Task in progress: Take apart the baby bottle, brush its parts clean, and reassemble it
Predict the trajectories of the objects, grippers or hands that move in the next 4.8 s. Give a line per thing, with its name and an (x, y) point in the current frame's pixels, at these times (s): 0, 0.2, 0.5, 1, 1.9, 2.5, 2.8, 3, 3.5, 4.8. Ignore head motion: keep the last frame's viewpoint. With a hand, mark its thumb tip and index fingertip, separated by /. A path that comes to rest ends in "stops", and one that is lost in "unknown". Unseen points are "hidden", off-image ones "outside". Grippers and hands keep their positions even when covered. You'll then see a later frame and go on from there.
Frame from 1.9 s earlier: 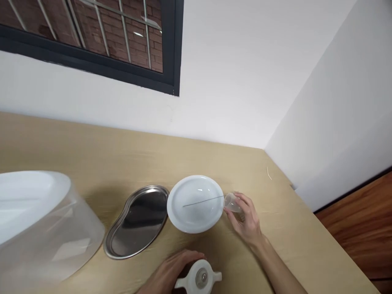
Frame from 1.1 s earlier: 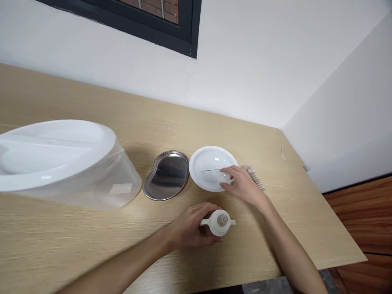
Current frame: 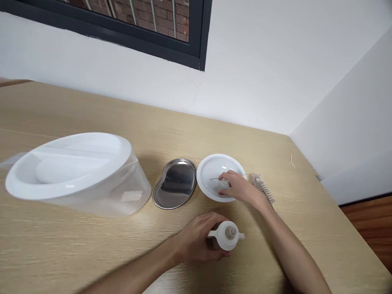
left hand: (225, 258)/(229, 226) (226, 260)/(229, 228) (227, 261)/(228, 228) (226, 262)/(228, 227) (222, 259)/(227, 229) (226, 256)/(227, 225) (224, 254)/(227, 221) (223, 254)/(227, 219) (226, 258)/(226, 218) (228, 256)/(227, 223)
right hand: (221, 193)/(219, 182) (222, 191)/(218, 182) (222, 187)/(218, 179) (231, 172)/(230, 173) (278, 194)/(273, 209) (250, 207)/(252, 220) (248, 212)/(249, 223) (251, 212)/(251, 223) (250, 210)/(252, 222) unknown

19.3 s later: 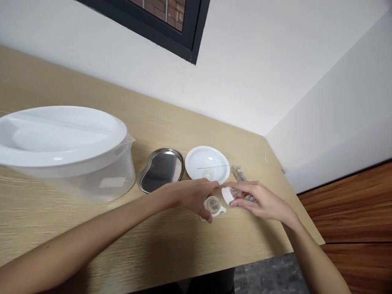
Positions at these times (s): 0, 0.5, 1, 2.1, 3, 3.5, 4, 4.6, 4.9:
white screw collar ring: (228, 194) (236, 180) (229, 209) (227, 219) (234, 161) (209, 151) (210, 157) (211, 164) (211, 164)
clear silicone nipple with straw: (236, 193) (244, 181) (219, 205) (222, 215) (208, 162) (211, 159) (210, 164) (211, 168) (207, 166)
left hand: (209, 224)/(217, 197) (233, 195)/(233, 184) (233, 211)/(232, 210) (232, 221)/(215, 226) (214, 165)/(202, 178) (203, 158)/(190, 172) (203, 158)/(188, 170) (208, 162)/(205, 167) (210, 163)/(208, 167)
right hand: (231, 205)/(222, 188) (244, 189)/(239, 173) (238, 213)/(235, 199) (240, 211)/(228, 228) (232, 158)/(229, 163) (206, 150)/(209, 153) unknown

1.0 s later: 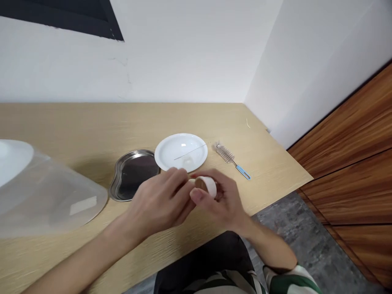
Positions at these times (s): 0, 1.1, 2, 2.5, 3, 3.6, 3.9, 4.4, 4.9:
white screw collar ring: (207, 187) (208, 198) (201, 139) (176, 139) (181, 145) (186, 151) stops
clear silicone nipple with straw: (202, 186) (207, 194) (162, 150) (159, 147) (166, 152) (182, 155) (183, 154) (181, 153) (178, 156)
left hand: (192, 192)/(194, 191) (200, 200)/(188, 209) (137, 156)/(141, 173) (121, 153)/(127, 173) (135, 151)/(133, 170) (167, 152)/(169, 158) (179, 151)/(181, 155) (182, 147)/(180, 149) (162, 172)/(159, 185)
right hand: (190, 193)/(193, 180) (209, 187)/(203, 206) (194, 138)/(196, 144) (171, 139)/(178, 141) unknown

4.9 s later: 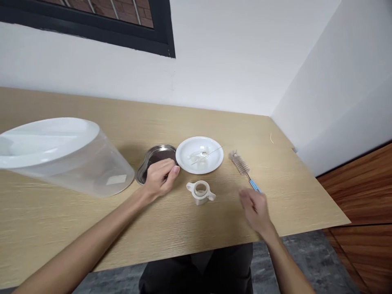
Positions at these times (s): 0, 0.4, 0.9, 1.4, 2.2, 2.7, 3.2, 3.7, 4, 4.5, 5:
baby bottle body with white handles: (201, 193) (201, 193) (202, 205) (201, 207) (202, 205) (200, 204) (202, 195) (202, 196) (202, 198) (202, 206) (202, 206)
left hand: (177, 166)/(172, 178) (190, 193)/(188, 184) (192, 214)/(195, 186) (190, 208)/(199, 185) (192, 206)/(200, 184) (191, 206)/(198, 183) (196, 203)/(200, 184) (197, 204)/(200, 184) (194, 206)/(200, 181) (190, 209)/(198, 187) (190, 209)/(197, 189)
right hand: (241, 190)/(247, 207) (209, 172)/(214, 184) (211, 185)/(216, 191) (209, 181)/(213, 187) (208, 182)/(212, 187) (207, 184)/(211, 188) (206, 183)/(210, 187) (206, 183)/(211, 188) (206, 184)/(212, 190) stops

